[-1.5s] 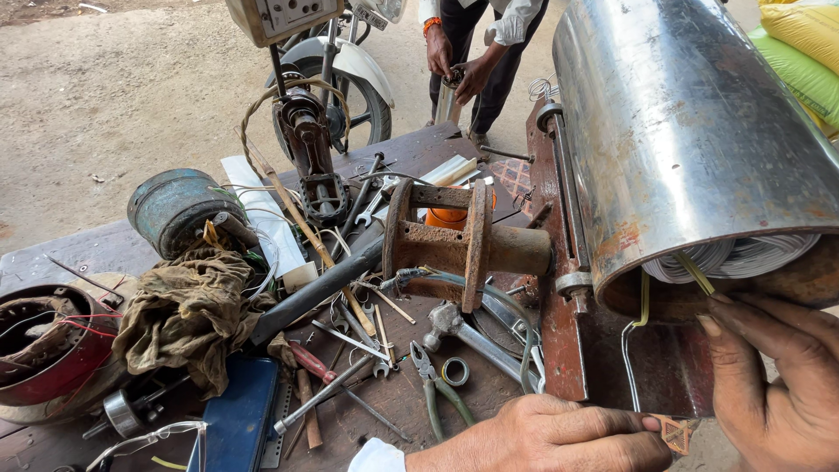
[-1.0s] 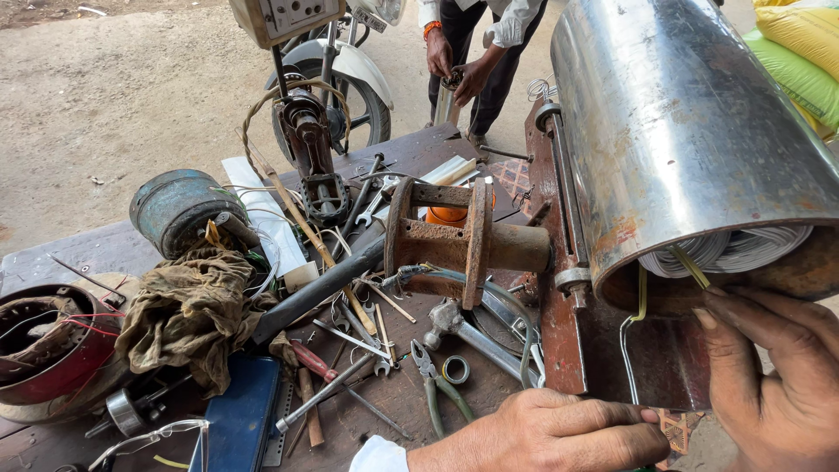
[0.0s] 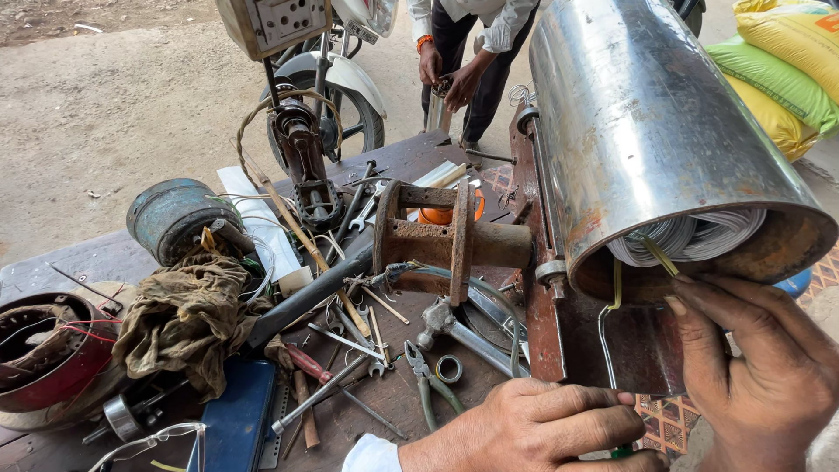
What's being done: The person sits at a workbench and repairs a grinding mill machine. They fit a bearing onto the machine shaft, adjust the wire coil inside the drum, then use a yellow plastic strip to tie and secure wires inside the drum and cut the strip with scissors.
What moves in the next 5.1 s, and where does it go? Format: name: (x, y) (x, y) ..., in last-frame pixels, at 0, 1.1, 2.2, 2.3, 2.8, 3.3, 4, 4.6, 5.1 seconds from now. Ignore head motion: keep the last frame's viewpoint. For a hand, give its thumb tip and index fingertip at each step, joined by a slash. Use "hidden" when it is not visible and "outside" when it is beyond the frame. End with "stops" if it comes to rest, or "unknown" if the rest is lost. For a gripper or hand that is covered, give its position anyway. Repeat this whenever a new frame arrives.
yellow plastic strip: (659, 257) (661, 258) (696, 301) (701, 303) (737, 309) (684, 330) (668, 315) (647, 314) (638, 336)
green-handled wire hook tool: (617, 420) (619, 421) (635, 463) (643, 361) (625, 330) (629, 393) (621, 397) (609, 388) (593, 386)
left hand: (592, 455)/(652, 456) (593, 450)/(648, 459) (647, 446)/(636, 423) (637, 384)/(632, 346) (616, 346)/(626, 307) (627, 393)/(665, 367) (610, 393)/(670, 378) (592, 387)/(653, 371) (638, 373)/(620, 352)
right hand: (686, 301)/(695, 288) (681, 295)/(693, 285) (687, 321)/(722, 291) (689, 334)/(731, 295) (765, 359)/(773, 330) (710, 331)/(687, 307) (688, 322)/(690, 273) (653, 345)/(656, 297) (661, 362)/(640, 318)

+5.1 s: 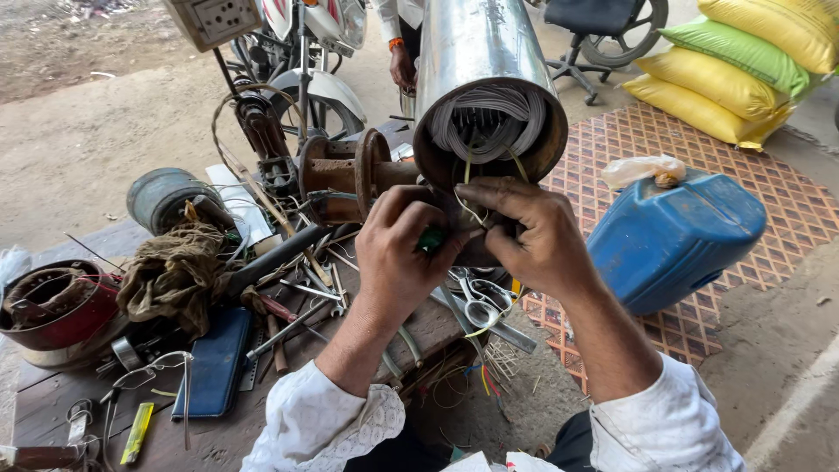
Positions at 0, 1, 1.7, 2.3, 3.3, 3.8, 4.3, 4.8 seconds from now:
yellow plastic strip: (469, 207) (505, 185) (491, 183) (485, 211) (509, 251) (506, 236) (547, 228) (522, 242)
green-handled wire hook tool: (431, 240) (426, 256) (448, 280) hidden (472, 351) (442, 317) (491, 317) (485, 313)
left hand: (465, 230)/(444, 210) (466, 257)/(458, 246) (484, 278)/(488, 261) (478, 267)/(474, 251) (517, 332)/(501, 326) (484, 303)/(471, 306) (526, 321)/(510, 308) (525, 305)/(513, 304)
right hand: (494, 228)/(462, 190) (526, 211)/(536, 201) (565, 232)/(545, 240) (538, 258)/(528, 266) (559, 295)/(560, 300) (498, 267)/(537, 250) (544, 246)/(567, 245) (531, 286)/(528, 274)

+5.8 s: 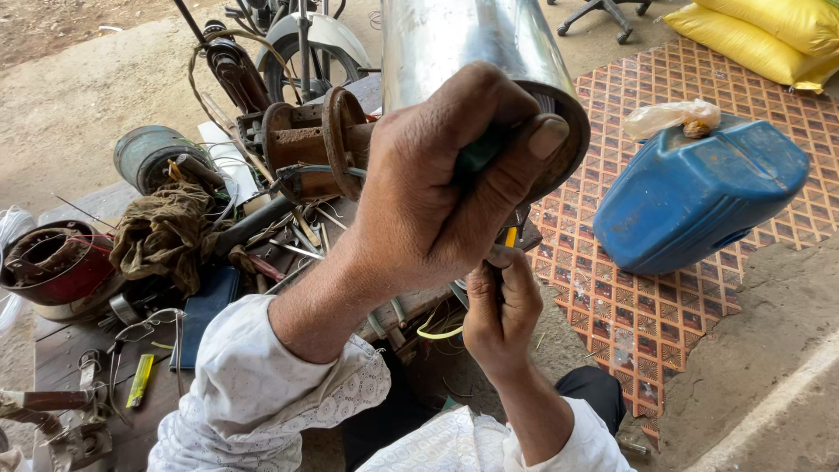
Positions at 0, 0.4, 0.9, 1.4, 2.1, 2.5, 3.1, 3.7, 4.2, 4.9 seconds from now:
yellow plastic strip: (443, 333) (454, 348) (481, 203) (436, 208) (437, 200) (428, 205) (423, 212) (440, 223) (436, 250) (429, 291)
green-handled wire hook tool: (477, 155) (441, 233) (434, 293) (428, 286) (452, 306) (442, 299) (405, 299) (403, 277) (425, 258) (578, 139)
left hand: (540, 135)/(519, 146) (503, 229)/(488, 229) (473, 295)/(466, 293) (471, 289)/(465, 280) (488, 321)/(475, 301) (477, 314)/(465, 297) (440, 290)/(450, 303) (429, 270)/(437, 277) (472, 254)/(475, 272) (619, 131)/(624, 123)
right hand: (479, 265)/(475, 257) (482, 253)/(491, 227) (473, 206)/(515, 233) (486, 180)/(480, 180) (468, 159)/(460, 137) (470, 185)/(455, 156) (481, 183)/(479, 184) (453, 216)/(461, 198) (471, 222)/(487, 221) (469, 242)/(469, 220)

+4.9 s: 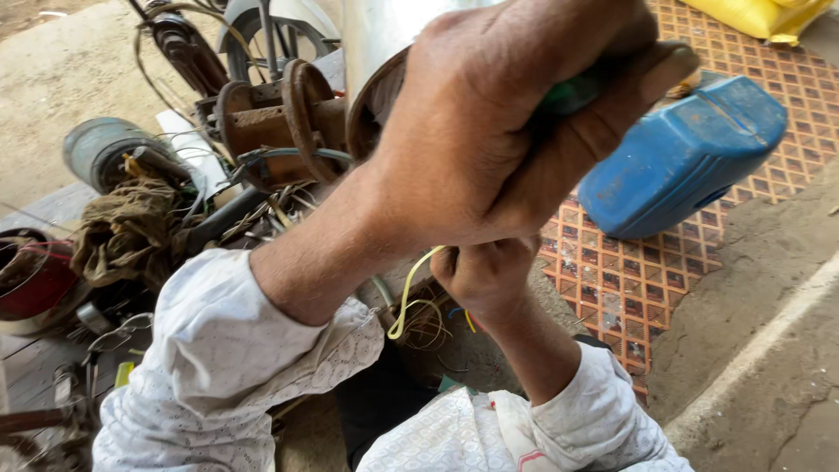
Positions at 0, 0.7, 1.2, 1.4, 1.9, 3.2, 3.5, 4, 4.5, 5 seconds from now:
yellow plastic strip: (412, 278) (455, 291) (480, 297) (495, 295) (520, 316) (488, 315) (627, 274) (411, 321) (401, 395) (429, 182)
green-handled wire hook tool: (566, 96) (381, 301) hidden hidden hidden (380, 265) (255, 193) hidden hidden hidden
left hand: (614, 82)/(620, 73) (436, 289)/(451, 265) (419, 245)/(443, 210) (422, 259)/(456, 215) (443, 231)/(441, 204) (418, 239)/(415, 234) (427, 203)/(430, 207) (445, 219)/(450, 227) (442, 217)/(445, 229) (426, 271)/(426, 263)
right hand: (453, 221)/(451, 198) (436, 249)/(456, 196) (461, 250)/(451, 227) (472, 250)/(460, 225) (488, 267)/(485, 223) (451, 233)/(450, 222) (570, 276)/(544, 198) (479, 158)/(412, 172) (482, 167)/(450, 158) (492, 104)/(472, 82)

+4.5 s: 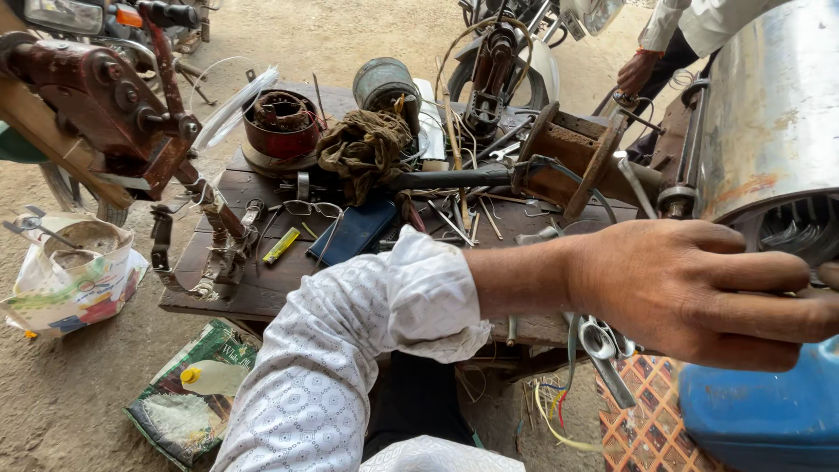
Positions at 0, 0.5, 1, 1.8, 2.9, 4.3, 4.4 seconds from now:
yellow plastic strip: (553, 426) (752, 281) (777, 443) (739, 386) (798, 301) (767, 301) (775, 293)
green-handled wire hook tool: hidden hidden hidden hidden (689, 303) (698, 286) hidden
left hand: (765, 318)/(767, 330) (665, 345)/(678, 339) (708, 383)/(772, 397) (708, 348)/(752, 336) (760, 319)/(740, 325) (754, 296)/(783, 266) (752, 287)/(785, 262)
right hand: (768, 298)/(745, 271) outside (816, 323)/(790, 323) (810, 292)/(813, 291) (770, 353)/(792, 328) (735, 329)/(767, 329) (752, 328)/(794, 334)

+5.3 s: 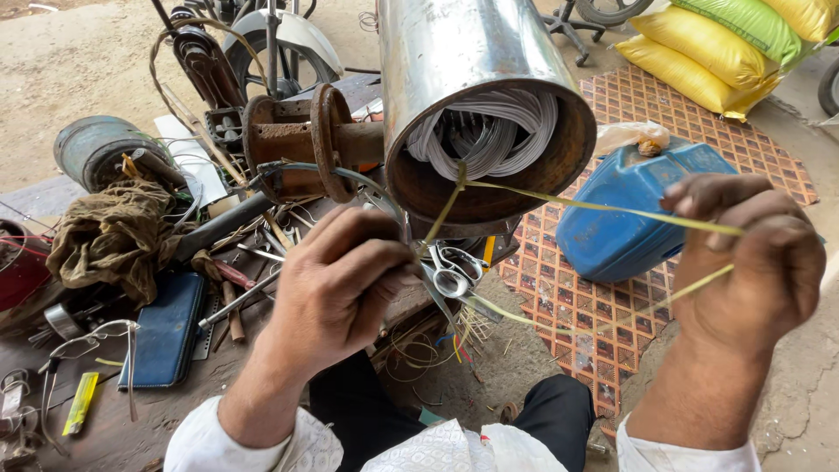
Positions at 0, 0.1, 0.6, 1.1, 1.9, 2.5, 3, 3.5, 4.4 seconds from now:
yellow plastic strip: (603, 208) (609, 216) (565, 185) (565, 195) (460, 220) (441, 216) (450, 220) (456, 204) (440, 210)
green-handled wire hook tool: hidden hidden hidden hidden (416, 269) (385, 282) (378, 289) (385, 238) (367, 244)
large metal scissors: (450, 271) (450, 271) (450, 271) (450, 271) (450, 271) (445, 265) (517, 328) (474, 325) (441, 291)
left hand: (416, 263)/(406, 253) (437, 280)/(430, 262) (452, 246)/(445, 225) (443, 239)/(443, 212) (463, 263)/(436, 260) (419, 250)/(406, 233) (431, 271)/(426, 261) (443, 221)/(435, 231) (421, 236)/(408, 244)
right hand: (772, 222)/(717, 253) (807, 234)/(716, 270) (720, 176)/(694, 186) (714, 226)/(689, 223) (478, 321)/(468, 317) (449, 275)/(459, 262) (552, 377)/(542, 361) (503, 403)/(450, 378) (473, 376)/(418, 378)

